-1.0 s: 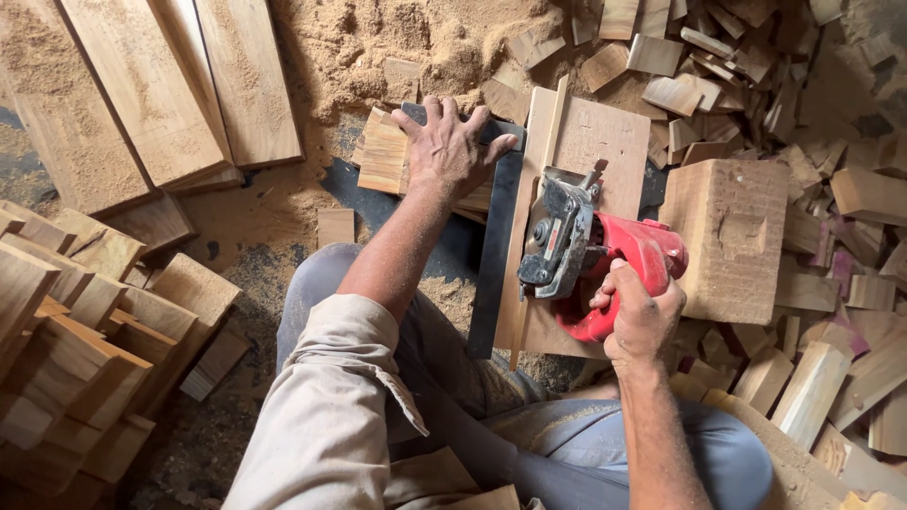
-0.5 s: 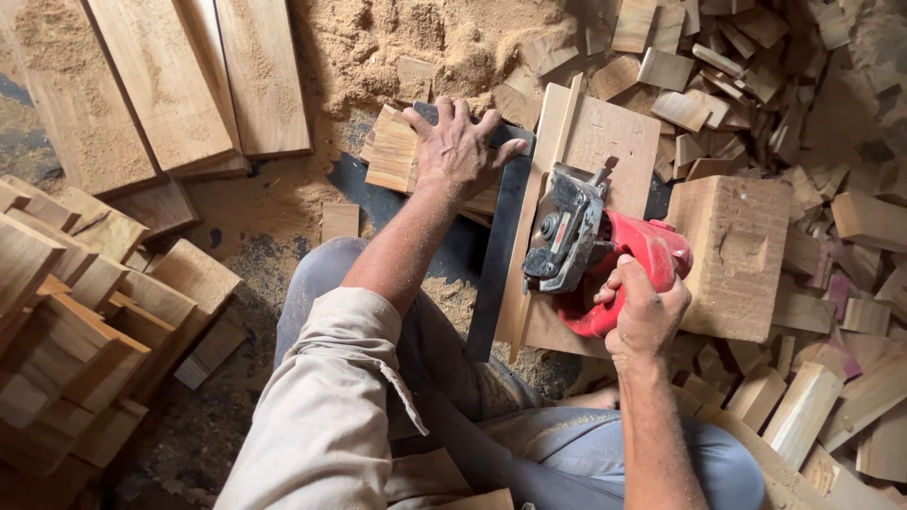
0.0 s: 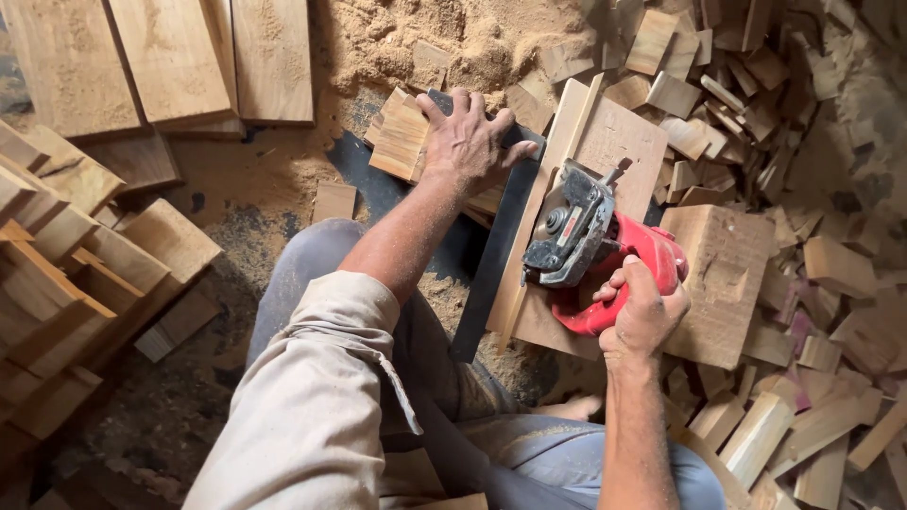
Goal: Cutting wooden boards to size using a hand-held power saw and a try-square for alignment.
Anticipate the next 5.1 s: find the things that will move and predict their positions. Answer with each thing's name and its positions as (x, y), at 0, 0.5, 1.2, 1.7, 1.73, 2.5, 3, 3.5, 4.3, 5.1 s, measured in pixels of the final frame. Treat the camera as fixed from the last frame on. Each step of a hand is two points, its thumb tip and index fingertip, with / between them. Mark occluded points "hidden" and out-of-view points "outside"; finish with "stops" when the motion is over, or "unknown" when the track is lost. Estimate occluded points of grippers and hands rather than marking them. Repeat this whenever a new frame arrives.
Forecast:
red power saw with wooden base plate: (595, 241) (599, 221) (605, 199) (654, 206) (664, 218) (714, 305) stops
black metal try square: (505, 220) (502, 219) (502, 218) (503, 212) (503, 211) (507, 219) (511, 219) (515, 221) (714, 300) (618, 263)
short wooden board: (437, 153) (427, 151) (429, 151) (433, 148) (435, 148) (472, 160) (472, 165) (480, 165) (496, 229) (503, 185)
left hand: (531, 144)/(501, 120) (527, 141)/(498, 115) (527, 141)/(497, 117) (527, 135)/(495, 112) (527, 134)/(495, 111) (545, 154)/(520, 115) (543, 150)/(521, 116) (547, 151)/(524, 117) (469, 224)/(474, 206) (477, 235)/(527, 147)
right hand: (633, 259)/(632, 251) (637, 236)/(636, 226) (645, 204)/(642, 197) (709, 211)/(707, 203) (721, 226)/(719, 217) (793, 327)/(810, 325) (536, 244)/(576, 176) (537, 248)/(549, 251) (610, 346)/(617, 346) (552, 320)/(560, 320)

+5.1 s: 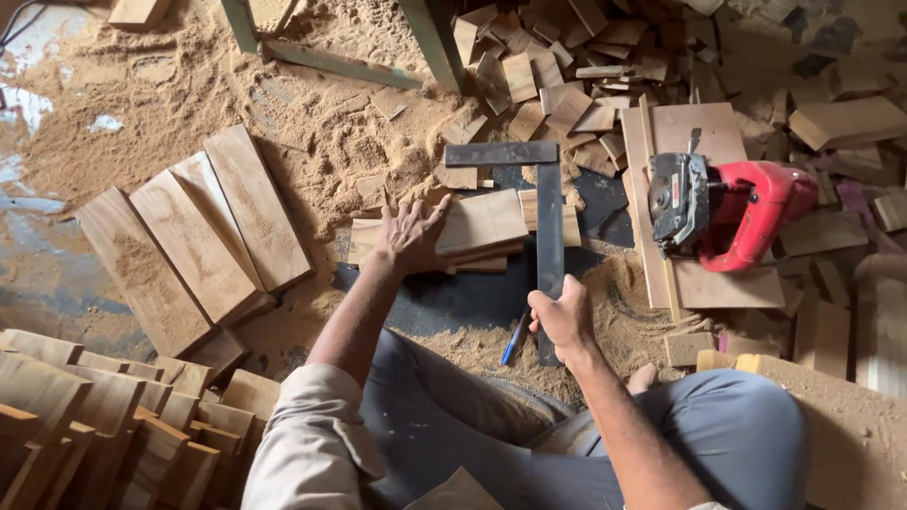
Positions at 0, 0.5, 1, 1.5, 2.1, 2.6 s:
red power saw with wooden base plate: (709, 207) (709, 207) (709, 207) (701, 215) (563, 264) (564, 264)
black metal try square: (548, 224) (479, 254) (469, 257) stops
short wooden board: (446, 228) (438, 238) (431, 232) (422, 233) (410, 235) (412, 235)
left hand: (452, 273)/(445, 194) (458, 212)/(430, 182) (447, 203)/(423, 189) (445, 205)/(413, 188) stops
right hand: (531, 296)/(539, 293) (482, 317)/(489, 312) (756, 213)/(788, 203) (703, 194)/(711, 184) (560, 262)/(563, 259) (555, 262)/(553, 260)

